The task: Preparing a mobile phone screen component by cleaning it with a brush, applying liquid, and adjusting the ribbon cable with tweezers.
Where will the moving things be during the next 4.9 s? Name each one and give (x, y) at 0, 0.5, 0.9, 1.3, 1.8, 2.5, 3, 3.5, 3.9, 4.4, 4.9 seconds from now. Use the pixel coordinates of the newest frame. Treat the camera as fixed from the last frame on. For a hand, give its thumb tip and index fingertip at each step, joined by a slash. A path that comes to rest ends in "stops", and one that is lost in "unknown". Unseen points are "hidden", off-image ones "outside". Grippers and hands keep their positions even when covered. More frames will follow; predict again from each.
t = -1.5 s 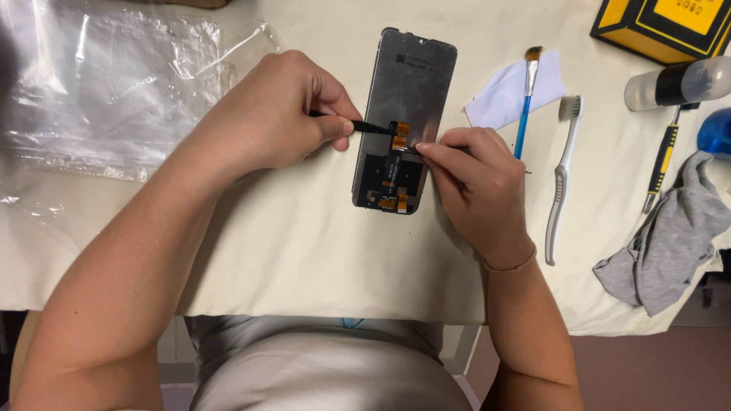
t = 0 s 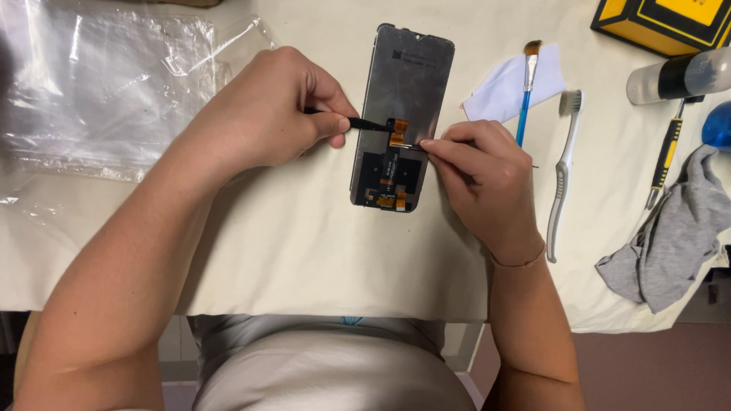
black tweezers: (352, 121) (352, 122) (350, 115) (341, 113) (340, 107) (351, 125) (349, 120) (349, 121) (347, 124) (351, 145) (355, 153)
black tweezers: (425, 148) (427, 149) (449, 149) (439, 135) (444, 130) (464, 199) (468, 197) (461, 196) (456, 190) (455, 183) (452, 184)
left hand: (335, 122)/(343, 147) (337, 124)/(346, 146) (341, 120)/(354, 130) (327, 129)/(348, 129) (338, 123)/(364, 119) (328, 133)/(363, 127) (327, 128)/(360, 121) (326, 127)/(356, 121) (325, 130)/(356, 124) (332, 152)/(356, 148) (337, 159)/(361, 157)
right hand: (436, 145)/(426, 146) (437, 147)/(428, 144) (440, 144)/(435, 134) (437, 129)/(424, 119) (444, 126)/(439, 114) (437, 194)/(427, 195) (444, 193)/(439, 191) (436, 194)/(429, 192) (435, 186)/(425, 184) (437, 177)/(428, 176) (437, 177)/(426, 177)

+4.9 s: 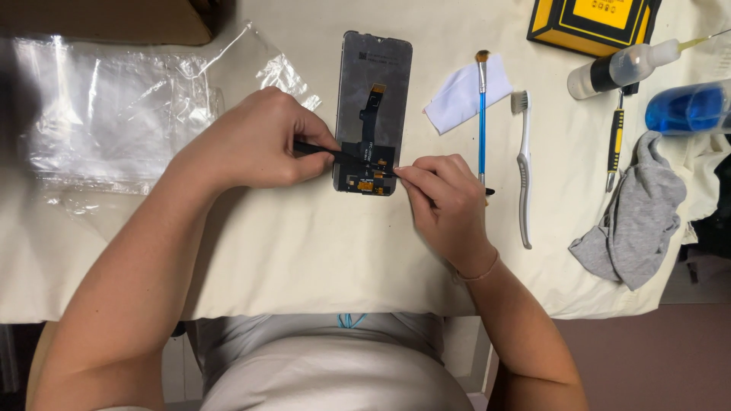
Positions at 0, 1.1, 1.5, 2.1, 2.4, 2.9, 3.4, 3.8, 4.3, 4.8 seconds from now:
left hand: (317, 159)/(339, 159) (319, 159)/(330, 166) (319, 157)/(325, 168) (320, 155)/(325, 165) (321, 153)/(326, 161) (319, 154)/(325, 163) (320, 154)/(323, 163) (321, 153)/(325, 163) (314, 150)/(318, 172) (318, 149)/(318, 172)

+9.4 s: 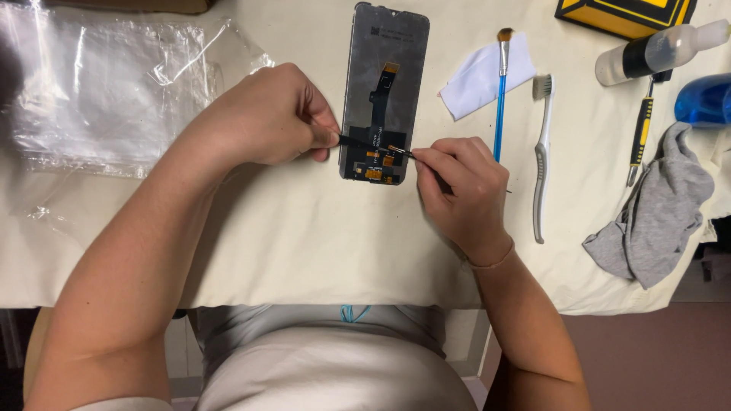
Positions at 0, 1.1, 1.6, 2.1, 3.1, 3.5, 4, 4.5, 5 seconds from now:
black tweezers: (343, 139) (340, 139) (338, 140) (333, 144) (322, 143) (323, 136) (332, 140) (326, 156) (328, 151)
black tweezers: (435, 174) (441, 170) (440, 174) (437, 186) (446, 178) (441, 169) (440, 169) (434, 186) (413, 229)
left hand: (322, 135)/(329, 158) (324, 135)/(329, 157) (323, 137)/(322, 159) (318, 143)/(321, 160) (304, 139)/(301, 163) (306, 134)/(305, 157) (313, 140)/(322, 156) (315, 154)/(313, 171) (318, 149)/(314, 168)
right hand: (426, 152)/(417, 156) (431, 162)/(421, 156) (420, 167)/(412, 160) (417, 179)/(409, 177) (430, 171)/(421, 167) (428, 164)/(421, 157) (427, 163)/(418, 157) (420, 178)/(414, 171) (416, 216)/(407, 214)

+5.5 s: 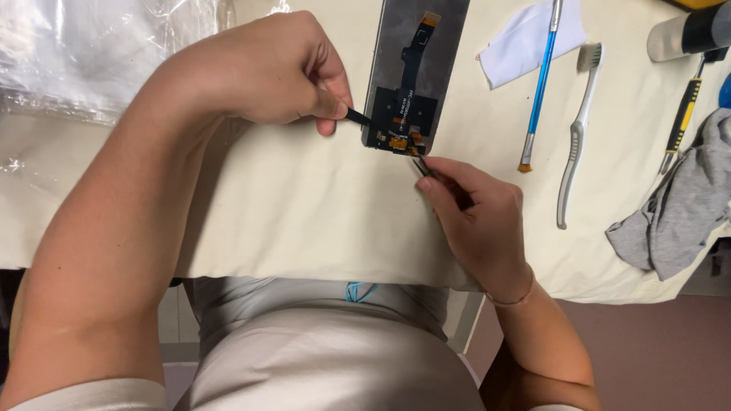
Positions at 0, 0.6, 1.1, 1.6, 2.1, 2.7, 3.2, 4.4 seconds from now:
black tweezers: (443, 186) (447, 166) (446, 162) (446, 161) (444, 162) (440, 162) (439, 162) (457, 163)
right hand: (426, 183)/(428, 163) (435, 154)/(429, 146) (433, 151)/(429, 146) (433, 150)/(427, 146) (430, 149)/(428, 151) (426, 147)/(424, 148) (425, 145)/(423, 148) (441, 156)/(437, 153)

